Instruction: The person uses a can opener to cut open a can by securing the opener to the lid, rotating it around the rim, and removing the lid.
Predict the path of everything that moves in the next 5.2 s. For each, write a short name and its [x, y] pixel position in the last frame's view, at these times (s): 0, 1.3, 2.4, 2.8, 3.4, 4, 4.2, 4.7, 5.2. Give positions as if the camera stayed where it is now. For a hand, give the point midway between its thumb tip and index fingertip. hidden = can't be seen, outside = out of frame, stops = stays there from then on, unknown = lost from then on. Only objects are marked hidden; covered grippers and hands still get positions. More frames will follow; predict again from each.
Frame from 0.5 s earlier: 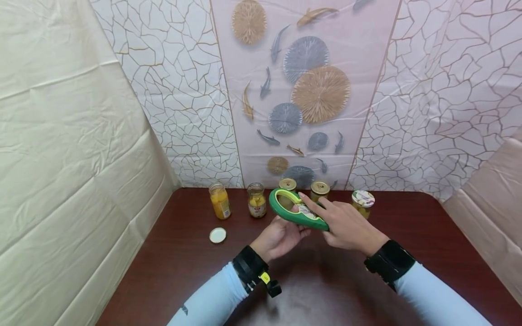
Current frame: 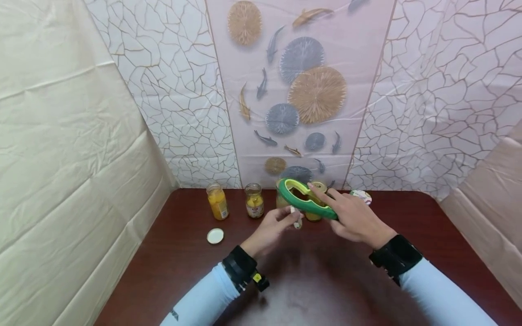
green jar opener: [311, 203] [327, 193] [325, 194] [324, 192] [327, 192] [327, 195] stops
white patterned jar lid: [297, 218] [255, 235] [253, 236] [251, 236] stops
left hand: [304, 212] [265, 236] [264, 237] [261, 233] [271, 226] [280, 218] [283, 208] [288, 194] [296, 201]
right hand: [325, 201] [339, 192] [336, 194] [334, 192] [339, 192] [337, 195] stops

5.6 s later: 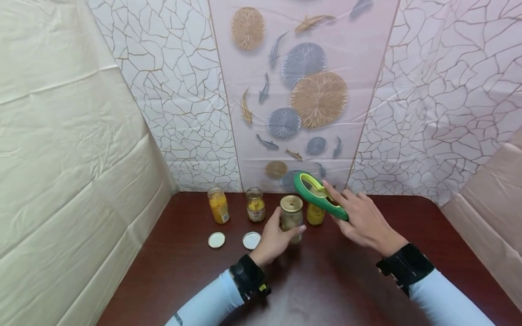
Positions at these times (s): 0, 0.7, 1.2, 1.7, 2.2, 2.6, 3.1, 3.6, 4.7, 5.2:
green jar opener: [323, 199] [312, 205] [304, 209] [302, 213] [299, 215] [301, 216] [301, 215] [300, 216] [325, 196] [328, 199]
glass jar of pale fruit: [292, 220] [293, 227] [294, 228] [296, 230] [295, 233] [296, 235] [296, 237] [297, 239] [287, 231] [288, 227]
gold jar lid: [291, 203] [302, 214] [304, 208] [306, 211] [304, 214] [306, 214] [306, 214] [305, 214] [328, 194] [330, 196]
left hand: [303, 214] [306, 222] [309, 222] [310, 225] [308, 225] [310, 227] [311, 227] [309, 227] [296, 224] [292, 218]
right hand: [333, 198] [322, 203] [315, 206] [314, 211] [317, 213] [318, 214] [318, 210] [316, 210] [340, 195] [343, 199]

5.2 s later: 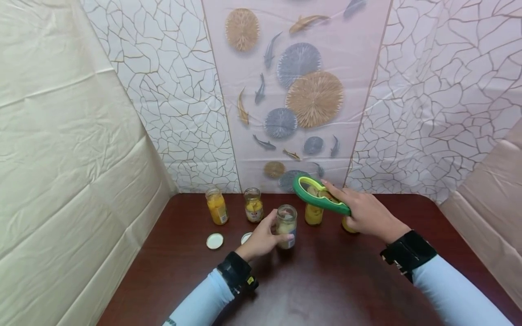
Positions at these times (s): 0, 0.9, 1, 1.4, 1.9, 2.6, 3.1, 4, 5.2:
green jar opener: [325, 198] [322, 204] [322, 205] [319, 206] [319, 207] [318, 206] [317, 205] [312, 206] [322, 203]
glass jar of pale fruit: [285, 227] [282, 213] [282, 212] [283, 210] [285, 208] stops
gold jar lid: [327, 196] [325, 202] [326, 203] [322, 204] [323, 204] [322, 204] [321, 203] [316, 205] hidden
left hand: [290, 218] [292, 207] [291, 206] [290, 207] [291, 208] [288, 211] [309, 215] [321, 200] [327, 210]
right hand: [340, 198] [337, 203] [336, 203] [335, 204] [335, 204] [334, 204] [333, 201] [329, 203] [337, 200]

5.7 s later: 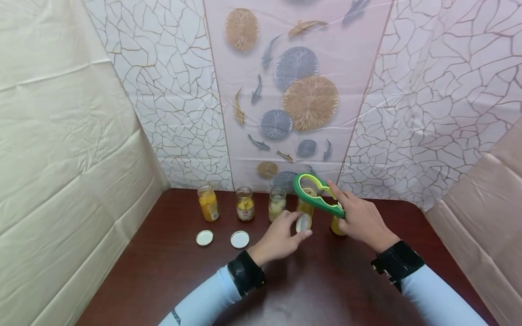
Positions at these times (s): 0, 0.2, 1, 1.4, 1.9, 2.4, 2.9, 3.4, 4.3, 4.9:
gold jar lid: [303, 224] [298, 234] [278, 244] [278, 242] [277, 243] [277, 243] [277, 243] [278, 242] [278, 243] hidden
left hand: [313, 222] [307, 233] [282, 248] [283, 243] [283, 243] [283, 243] [283, 243] [285, 244] [285, 243] [305, 214]

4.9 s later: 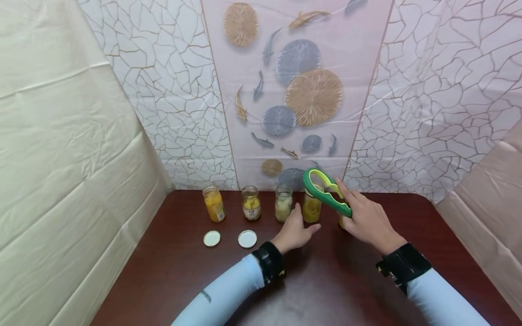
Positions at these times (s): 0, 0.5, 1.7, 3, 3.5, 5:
green jar opener: [329, 195] [327, 196] [323, 196] [310, 209] [307, 207] [326, 195]
glass jar of yellow fruit: [312, 207] [313, 203] [308, 218] [308, 226] [307, 223] [303, 232]
gold jar lid: [315, 189] [317, 189] [313, 204] [315, 209] [313, 206] [329, 195]
left hand: [312, 212] [320, 203] [316, 214] [320, 219] [321, 219] [317, 231]
right hand: [344, 196] [341, 196] [340, 196] [330, 210] [329, 206] [344, 199]

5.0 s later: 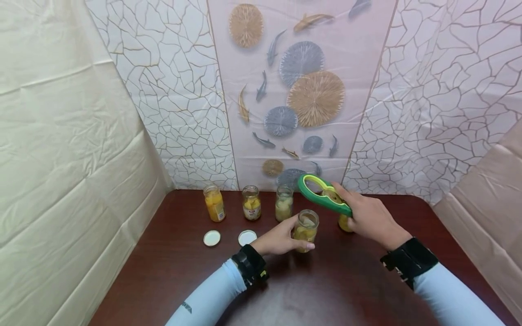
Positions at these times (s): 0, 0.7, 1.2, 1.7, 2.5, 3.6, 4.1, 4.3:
green jar opener: [327, 196] [330, 193] [326, 193] [322, 195] [320, 197] [322, 202] [308, 216] [309, 216]
glass jar of yellow fruit: [305, 232] [311, 223] [313, 217] [316, 213] [314, 211] [316, 206] stops
gold jar lid: [331, 195] [334, 193] [330, 193] [327, 194] [324, 197] [326, 201] [313, 215] [314, 215]
left hand: [318, 231] [324, 224] [324, 215] [328, 209] [329, 206] [307, 235] [312, 217] [312, 210]
right hand: [345, 199] [347, 195] [344, 195] [339, 197] [338, 198] [337, 203] [325, 215] [326, 216]

